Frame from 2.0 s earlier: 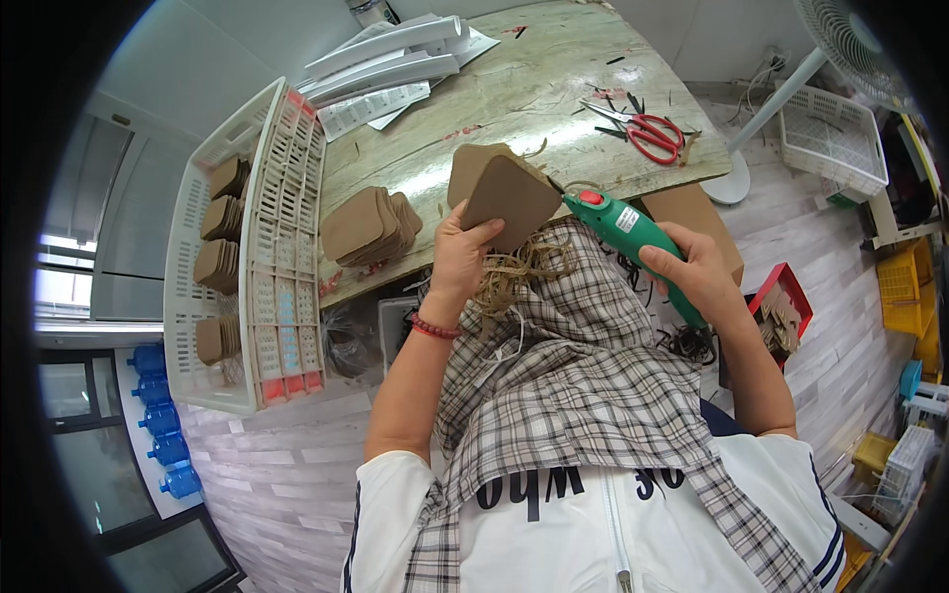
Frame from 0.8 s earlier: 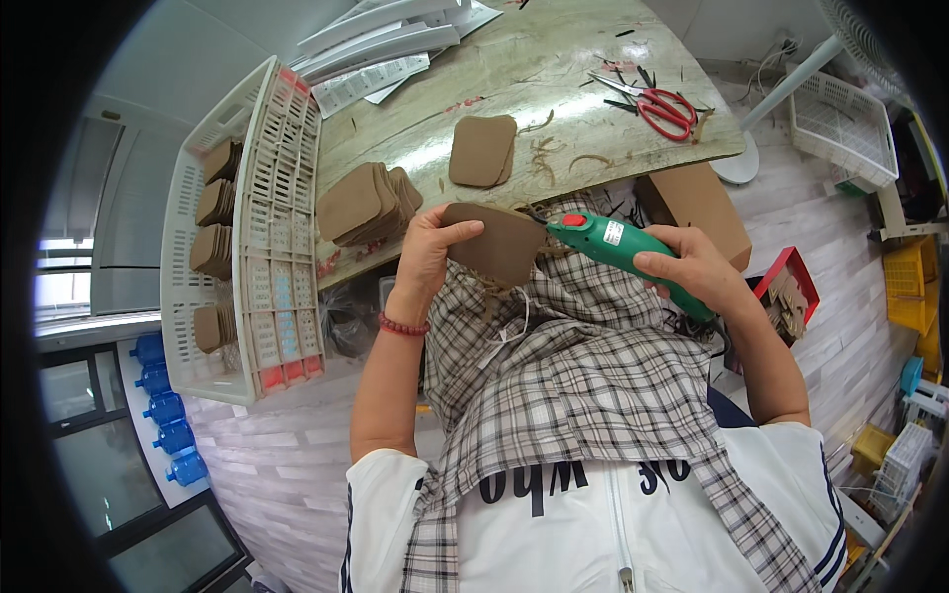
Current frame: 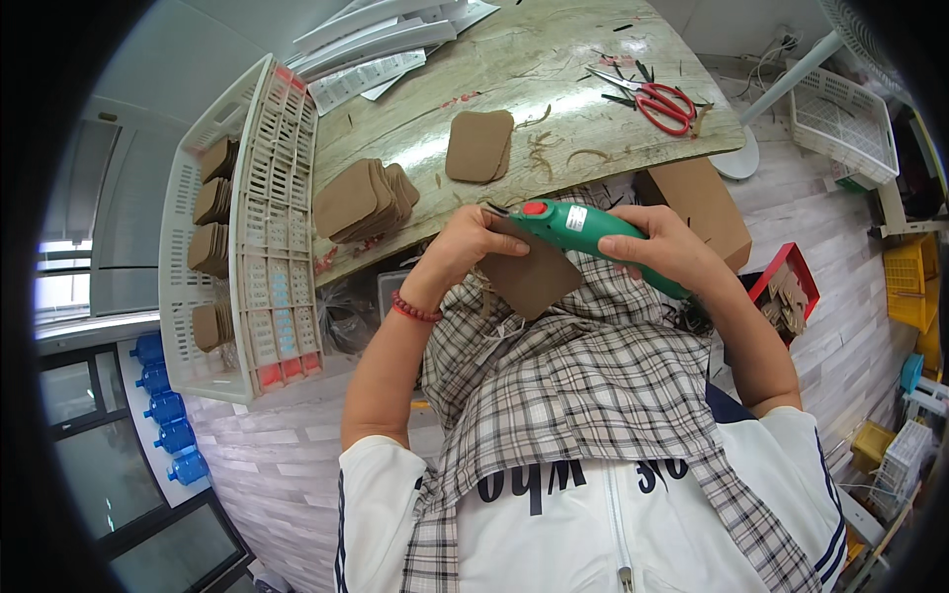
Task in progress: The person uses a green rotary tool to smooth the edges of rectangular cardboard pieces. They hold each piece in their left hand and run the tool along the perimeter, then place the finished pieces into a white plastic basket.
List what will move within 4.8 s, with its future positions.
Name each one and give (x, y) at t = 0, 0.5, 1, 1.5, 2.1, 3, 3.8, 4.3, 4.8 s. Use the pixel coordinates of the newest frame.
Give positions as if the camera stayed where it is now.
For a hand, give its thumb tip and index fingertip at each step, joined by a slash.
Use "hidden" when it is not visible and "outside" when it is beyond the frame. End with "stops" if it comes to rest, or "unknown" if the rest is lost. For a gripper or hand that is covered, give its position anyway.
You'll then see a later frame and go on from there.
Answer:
green electric cutting tool: (590, 231) (628, 221) (602, 220) (617, 203) (619, 185) (596, 169) (620, 136) (630, 157) (633, 199)
brown cardboard piece: (531, 273) (479, 202) (477, 188) (335, 188) (346, 190) stops
brown cardboard piece: (477, 145) (477, 145) (477, 145) (477, 145) (477, 145) (463, 92) (530, 134) (513, 140) (516, 178)
left hand: (522, 247)/(526, 234) (462, 198)/(457, 181) (488, 200)/(471, 179) (327, 205)/(323, 183) (486, 165)/(446, 155) (467, 111)/(457, 100) (533, 150)/(516, 130) (511, 159)/(496, 140) (500, 192)/(500, 164)
right hand: (603, 244)/(601, 244) (637, 241)/(636, 239) (607, 240)/(607, 227) (622, 223)/(623, 211) (621, 199)/(623, 193) (597, 187)/(597, 182) (619, 152)/(618, 160) (639, 177)/(633, 181) (643, 217)/(642, 216)

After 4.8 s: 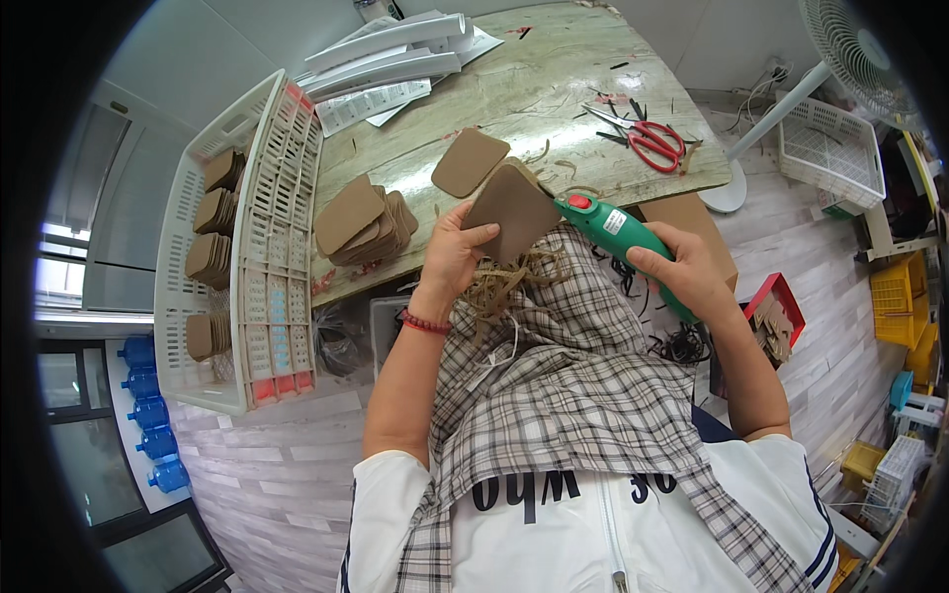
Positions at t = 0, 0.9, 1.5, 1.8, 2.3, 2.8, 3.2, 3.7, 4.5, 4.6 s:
green electric cutting tool: (621, 234) (612, 254) (603, 268) (594, 268) (594, 241) (610, 237) (607, 224) (593, 216) (607, 186) (608, 188)
brown cardboard piece: (512, 212) (481, 248) (498, 270) (511, 283) (341, 212) stops
brown cardboard piece: (470, 162) (470, 162) (470, 162) (470, 162) (470, 162) (470, 157) (469, 145) (472, 141) (514, 180) (512, 183)
left hand: (496, 224)/(497, 198) (465, 231)/(465, 220) (490, 250)/(493, 238) (504, 266)/(505, 255) (331, 207)/(323, 187) (462, 180)/(440, 161) (473, 170)/(459, 166) (481, 159)/(465, 143) (524, 202)/(511, 180) (522, 204)/(509, 182)
right hand: (631, 252)/(630, 250) (623, 267)/(619, 268) (613, 283)/(610, 278) (603, 281)/(600, 276) (603, 252)/(597, 252) (615, 250)/(615, 254) (607, 239)/(605, 237) (595, 232)/(592, 232) (612, 204)/(609, 208) (615, 206)/(611, 209)

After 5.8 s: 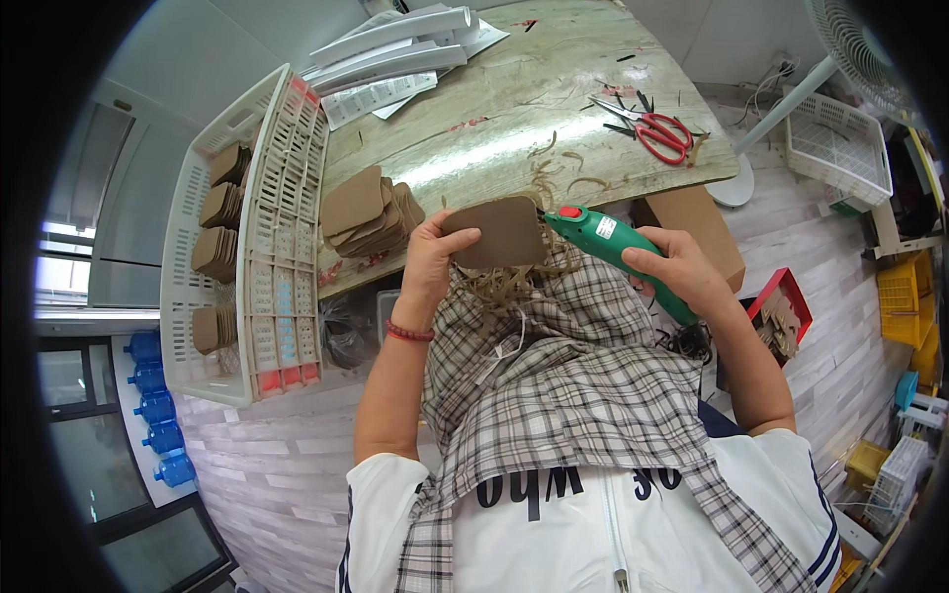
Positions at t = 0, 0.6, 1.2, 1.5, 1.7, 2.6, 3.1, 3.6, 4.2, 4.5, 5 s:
green electric cutting tool: (615, 240) (616, 247) (612, 258) (606, 259) (602, 257) (595, 217) (596, 205) (594, 167) (570, 156) (581, 164) (581, 164)
brown cardboard piece: (494, 233) (484, 239) (492, 250) (512, 264) (520, 275) (470, 159) (491, 154) (329, 215) (359, 219) (364, 226) (376, 233)
left hand: (474, 232)/(474, 216) (461, 222)/(463, 211) (475, 232)/(478, 221) (500, 246)/(504, 235) (510, 255)/(514, 245) (487, 168)/(465, 154) (508, 165)/(486, 148) (323, 221)/(331, 203) (357, 227)/(363, 192) (364, 230)/(376, 205) (377, 242)/(374, 206)
right hand: (625, 256)/(621, 257) (626, 260)/(622, 263) (622, 273)/(618, 269) (613, 273)/(610, 268) (610, 271)/(607, 267) (595, 234)/(597, 227) (596, 220)/(597, 220) (594, 189)/(609, 154) (553, 168)/(575, 115) (382, 233)/(418, 200) (399, 251)/(418, 184)

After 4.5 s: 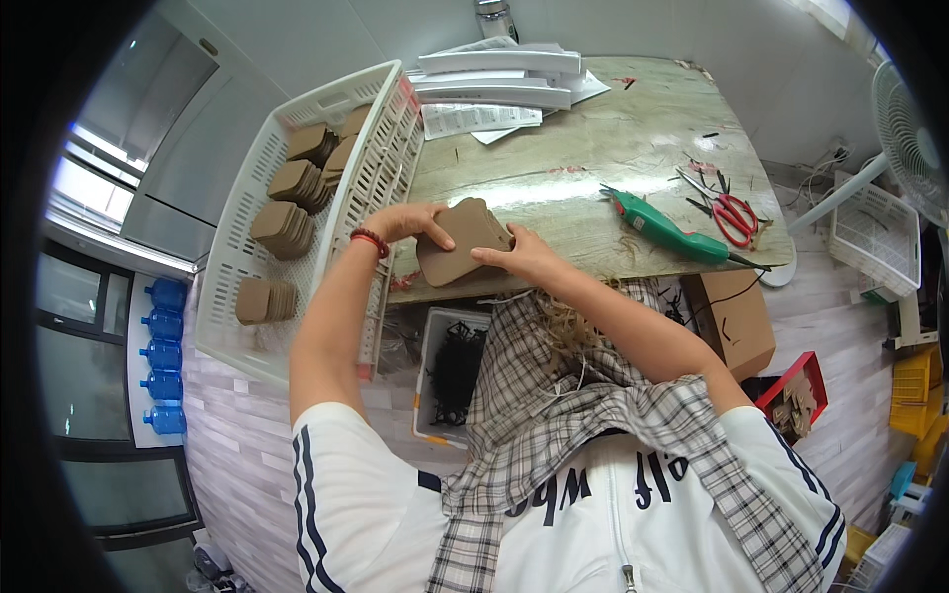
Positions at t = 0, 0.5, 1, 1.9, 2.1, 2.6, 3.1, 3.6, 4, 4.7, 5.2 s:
stack of trimmed cardboard pieces: (466, 243) (469, 252) (515, 208) (517, 196) (513, 186) (515, 185) (518, 189) (469, 192) (245, 218) (334, 212) (329, 210)
left hand: (451, 250)/(462, 227) (461, 264)/(459, 228) (499, 245)/(495, 168) (504, 240)/(498, 160) (498, 232)/(487, 153) (516, 227)/(505, 150) (522, 224)/(515, 155) (501, 202)/(466, 149) (242, 193)/(257, 191) (348, 197)/(369, 208) (296, 161)/(306, 179)
right hand: (473, 258)/(503, 232) (480, 277)/(505, 217) (524, 248)/(536, 163) (520, 238)/(532, 154) (513, 220)/(542, 146) (525, 238)/(524, 169) (526, 233)/(539, 152) (525, 147)/(523, 94) (582, 216)/(588, 190) (585, 227)/(581, 205) (588, 230)/(583, 206)

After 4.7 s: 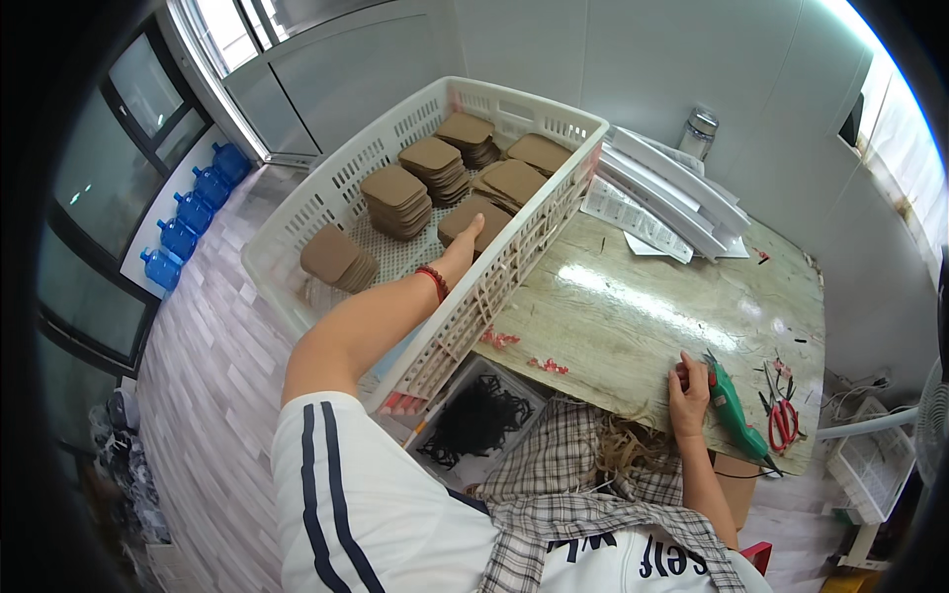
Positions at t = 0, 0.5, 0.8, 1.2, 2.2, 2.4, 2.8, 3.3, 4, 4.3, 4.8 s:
stack of untrimmed cardboard pieces: (509, 185) (509, 185) (510, 186) (511, 186) (530, 150) (540, 105) (758, 387) (725, 409) (754, 401) (771, 406) (785, 431)
left hand: (484, 214)/(491, 233) (460, 148)/(454, 168) (507, 175)/(497, 182) (507, 180)/(503, 188) (511, 144)/(506, 135) (501, 87)/(498, 67) (663, 333)/(699, 312) (686, 379)/(708, 375) (674, 342)/(685, 310) (686, 333)/(700, 307) (683, 333)/(691, 310)
right hand: (674, 374)/(683, 354) (674, 378)/(683, 356) (672, 380)/(681, 358) (673, 378)/(681, 357) (672, 377)/(680, 358) (670, 375)/(680, 356) (687, 419)/(702, 349) (687, 397)/(682, 384) (713, 410)/(745, 398) (715, 414)/(741, 394) (718, 439)/(731, 433)

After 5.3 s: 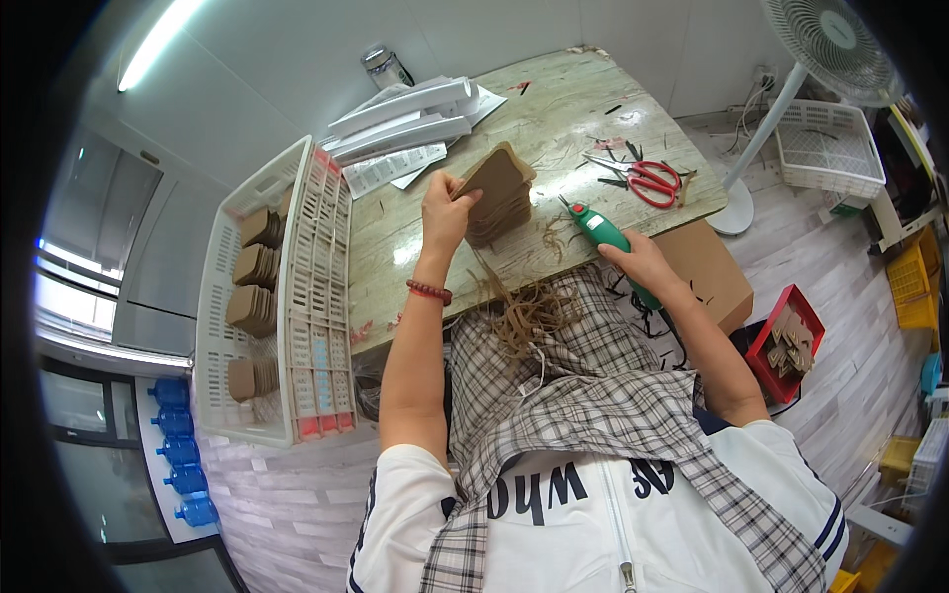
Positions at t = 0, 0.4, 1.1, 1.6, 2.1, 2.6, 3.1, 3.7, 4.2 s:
green electric cutting tool: (612, 242) (621, 248) (621, 245) (622, 243) (640, 255) (624, 291) (620, 303) (604, 321) (577, 308)
brown cardboard piece: (491, 178) (486, 193) (501, 192) (537, 210) (529, 234) (533, 284) (506, 307) (509, 325) (522, 343)
left hand: (477, 194)/(455, 194) (486, 205)/(471, 193) (507, 205)/(488, 188) (542, 226)/(524, 205) (526, 251)/(513, 227) (523, 299)/(523, 268) (493, 305)/(485, 286) (501, 307)/(497, 294) (516, 323)/(517, 295)
right hand: (601, 249)/(616, 251) (619, 261)/(621, 269) unknown

